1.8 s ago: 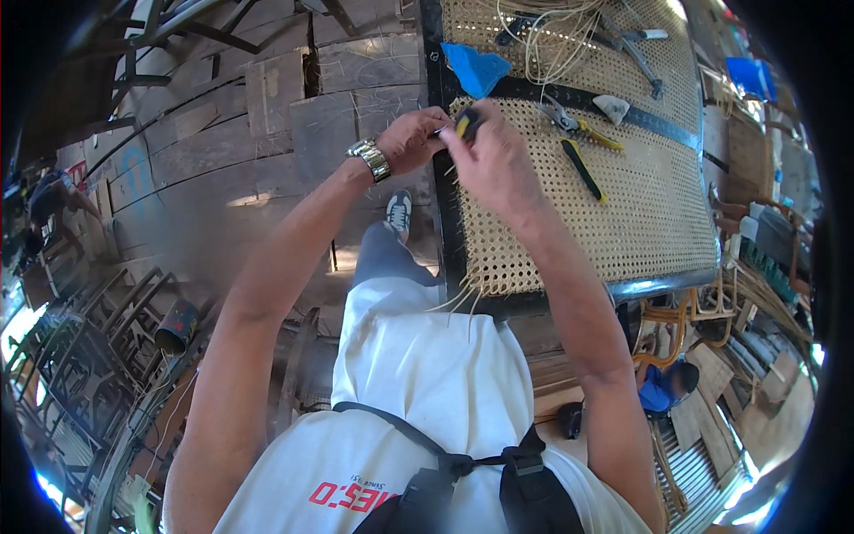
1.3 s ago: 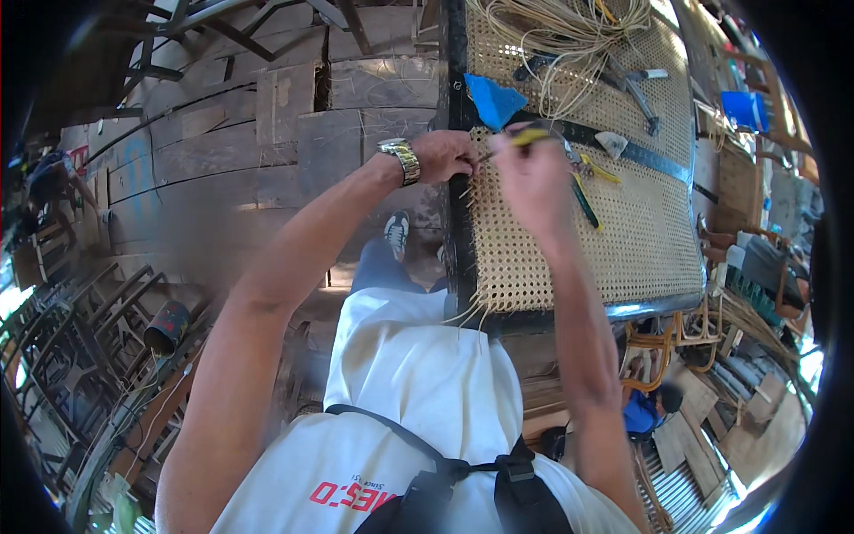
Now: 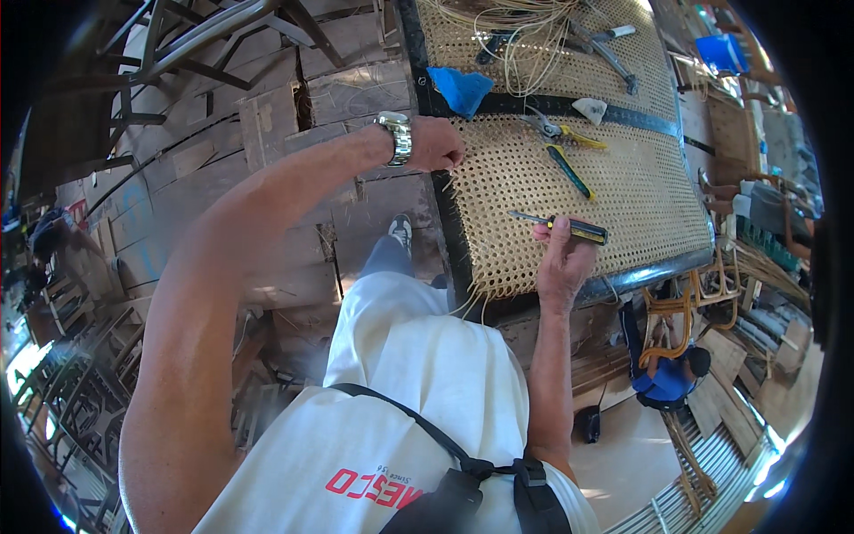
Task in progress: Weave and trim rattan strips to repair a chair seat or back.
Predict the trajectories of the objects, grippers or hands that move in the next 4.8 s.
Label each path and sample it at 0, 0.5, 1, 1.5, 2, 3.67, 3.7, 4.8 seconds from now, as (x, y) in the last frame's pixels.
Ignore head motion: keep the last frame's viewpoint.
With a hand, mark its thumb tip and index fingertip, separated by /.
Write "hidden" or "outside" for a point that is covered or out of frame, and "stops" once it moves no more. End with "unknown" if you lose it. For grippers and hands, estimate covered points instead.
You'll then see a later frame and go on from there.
black and yellow screwdriver: (570, 227) (566, 201) (554, 167) (541, 175) (516, 176) (599, 98) stops
green and yellow handled snips: (559, 139) (559, 139) (559, 139) (559, 139) (559, 139) (622, 162) (637, 172) (645, 293)
small pointed metal tool: hidden (430, 155) (436, 176) (459, 185) hidden (583, 312) (582, 311) (581, 302)
thin rattan strip: hidden hidden hidden hidden hidden (606, 286) (606, 286) (617, 302)
left hand: (449, 165)/(450, 161) (437, 164)/(445, 160) (426, 179)/(447, 169) (475, 215)/(472, 176) (474, 213)/(468, 172) (604, 317)/(592, 303) (606, 318)/(593, 304) (605, 280)/(592, 274)
right hand: (560, 218)/(564, 218) (556, 196)/(561, 193) (545, 159)/(548, 159) (523, 172)/(534, 170) (493, 173)/(497, 176) (617, 177)/(610, 148) (636, 188)/(625, 161) (640, 292)/(623, 287)

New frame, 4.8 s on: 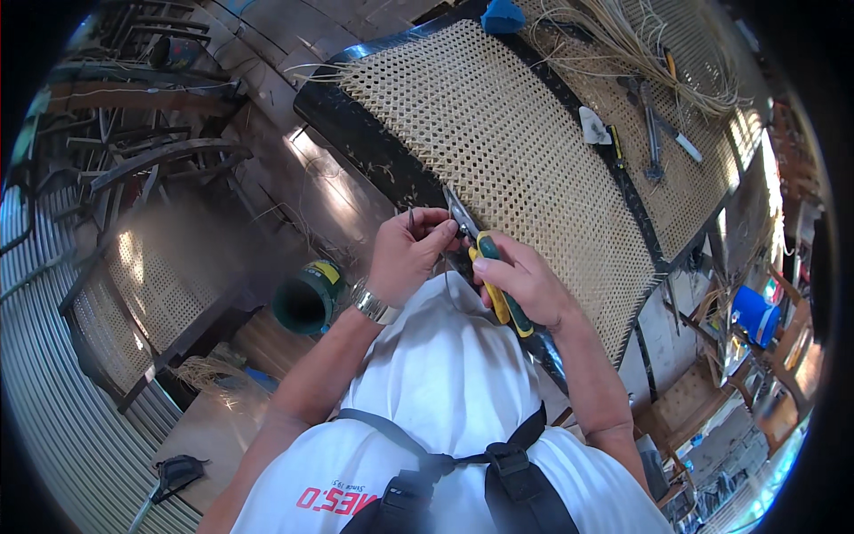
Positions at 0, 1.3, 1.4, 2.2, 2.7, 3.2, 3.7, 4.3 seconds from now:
green and yellow handled snips: (483, 254) (633, 173) stops
small pointed metal tool: (412, 220) (463, 168) (441, 180) (459, 165) (442, 188) (446, 208) hidden hidden
thin rattan strip: (447, 267) (537, 261) (544, 261) (466, 184) (517, 229) (532, 250) stops
left hand: (456, 224)/(451, 218) (482, 186)/(488, 181) (450, 199)/(465, 195) (440, 180)/(454, 191) (439, 182)/(449, 182) (435, 184)/(450, 181) (449, 195)/(457, 182) (453, 190)/(462, 186)
right hand: (479, 265)/(468, 258) (509, 263)/(500, 263) (510, 265)/(502, 266) (453, 208)/(459, 204) (497, 242)/(499, 241) (500, 243)/(500, 241) (502, 249)/(495, 248) (517, 260)/(508, 254)

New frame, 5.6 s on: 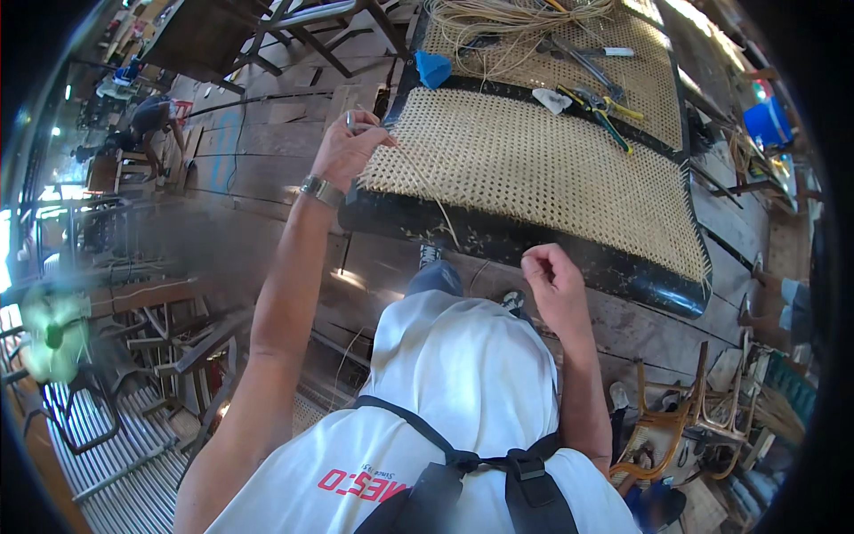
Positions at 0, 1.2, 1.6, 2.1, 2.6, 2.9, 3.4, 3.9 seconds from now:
small pointed metal tool: (351, 123) (355, 162) (351, 149) (357, 164) (362, 177) (376, 188) (382, 190) hidden
thin rattan strip: (430, 191) (414, 209) (392, 180) (481, 224) (406, 202) (412, 201) (406, 197) (402, 196)
left hand: (388, 131)/(381, 125) (372, 160)/(373, 159) (378, 166)/(381, 166) (320, 162)/(337, 175) (350, 175)/(351, 175) (367, 184)/(361, 184) (380, 183)/(376, 182) (380, 190)/(377, 184)
right hand: (527, 256)/(527, 261) (454, 256)/(459, 261) (392, 196)/(403, 199) (486, 237)/(486, 237) (421, 209)/(424, 211) (426, 209)/(430, 212) (416, 197)/(424, 202) (416, 191)/(422, 197)

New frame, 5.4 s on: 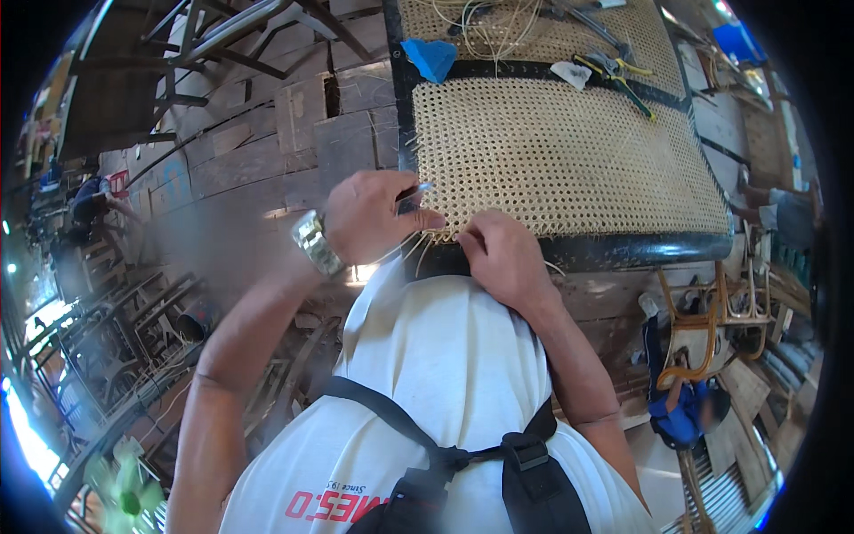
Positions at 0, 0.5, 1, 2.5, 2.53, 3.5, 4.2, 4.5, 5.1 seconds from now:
small pointed metal tool: (414, 192) (442, 223) (449, 194) hidden hidden (422, 210) hidden hidden (373, 160)
thin rattan strip: (456, 235) (480, 245) (451, 224) (449, 230) (449, 228) (446, 213) (450, 223) (445, 220) (459, 241)
left hand: (433, 220)/(411, 203) (432, 227)/(428, 219) (442, 208)/(427, 191) (438, 224)/(425, 217) (439, 221)/(424, 217) (417, 207)/(412, 202) (424, 216)/(412, 214) (427, 217)/(417, 212) (393, 178)/(365, 183)
right hand: (469, 236)/(474, 237) (498, 251)/(504, 257) (457, 218)/(459, 205) (461, 231)/(469, 231) (460, 232)/(467, 231) (452, 203)/(455, 200) (463, 223)/(471, 221) (454, 215)/(466, 212) (470, 261)/(481, 241)

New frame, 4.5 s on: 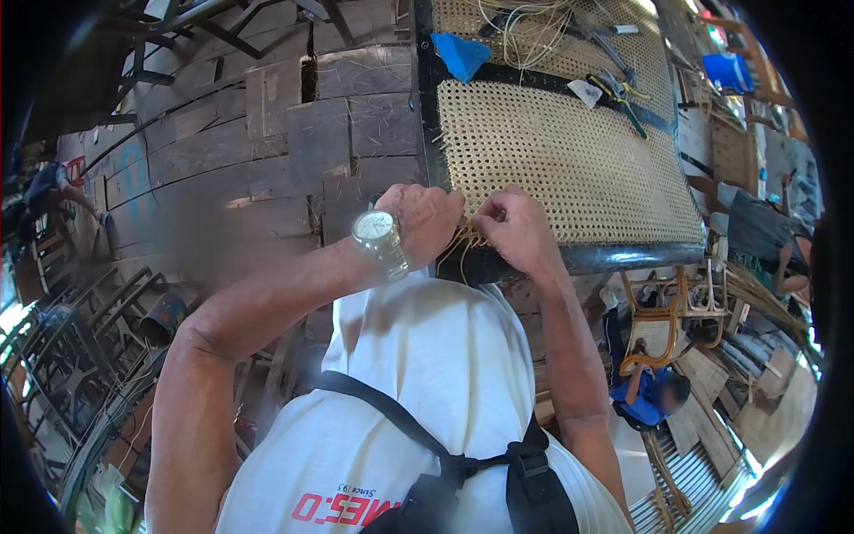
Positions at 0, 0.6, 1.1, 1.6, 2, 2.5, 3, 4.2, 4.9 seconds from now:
small pointed metal tool: hidden (397, 155) (428, 190) (451, 253) (418, 238) (418, 215) (419, 195) (418, 198) (439, 201)
thin rattan strip: (470, 223) (490, 247) (491, 246) (513, 276) (513, 274) (500, 258) (510, 269) (469, 222) (501, 257)
left hand: (455, 220)/(441, 214) (421, 177)/(383, 178) (451, 200)/(438, 198) (440, 249)/(454, 234) (438, 229)/(438, 224) (443, 198)/(427, 196) (444, 196)/(433, 201) (448, 209)/(450, 203) (458, 205)/(453, 196)
right hand: (480, 220)/(488, 216) (501, 266)/(512, 247) (502, 252)/(518, 276) (530, 220)/(525, 207) (467, 219)/(459, 213) (507, 269)/(516, 270) (466, 204)/(478, 193) (476, 215)/(479, 211) (509, 269)/(519, 262)

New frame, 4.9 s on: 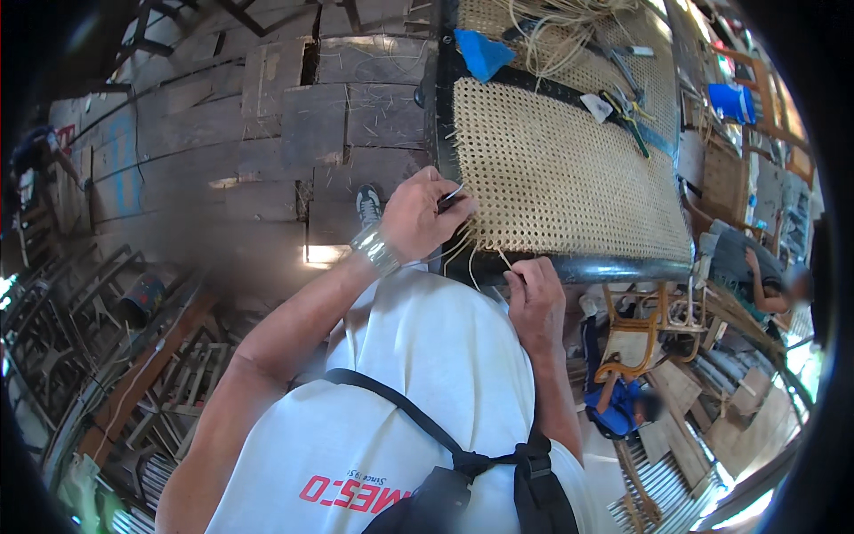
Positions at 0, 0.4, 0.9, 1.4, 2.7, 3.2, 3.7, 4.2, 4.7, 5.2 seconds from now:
small pointed metal tool: (450, 199) (424, 198) (416, 189) (423, 180) (424, 200) (347, 233) (345, 251) (347, 228) (336, 209) (344, 204)
thin rattan strip: (504, 260) (496, 254) (496, 257) (498, 260) (507, 269) (510, 269) (514, 274) stops
left hand: (470, 205)/(464, 195) (452, 200)/(447, 192) (447, 205)/(438, 206) (458, 210)/(447, 203) (453, 213)/(449, 202) (397, 237)/(377, 227) (390, 251)/(375, 242) (384, 232)/(376, 226) (371, 216)/(366, 213) (374, 212)/(371, 213)
right hand: (512, 274)/(522, 267) (506, 261)/(514, 275) (508, 266)/(519, 282) (510, 278)/(521, 290) (466, 210)/(464, 204) (470, 209)/(471, 205) (473, 211)/(475, 207) (468, 206)/(475, 203) (476, 209)/(480, 208) (479, 209)/(485, 210)

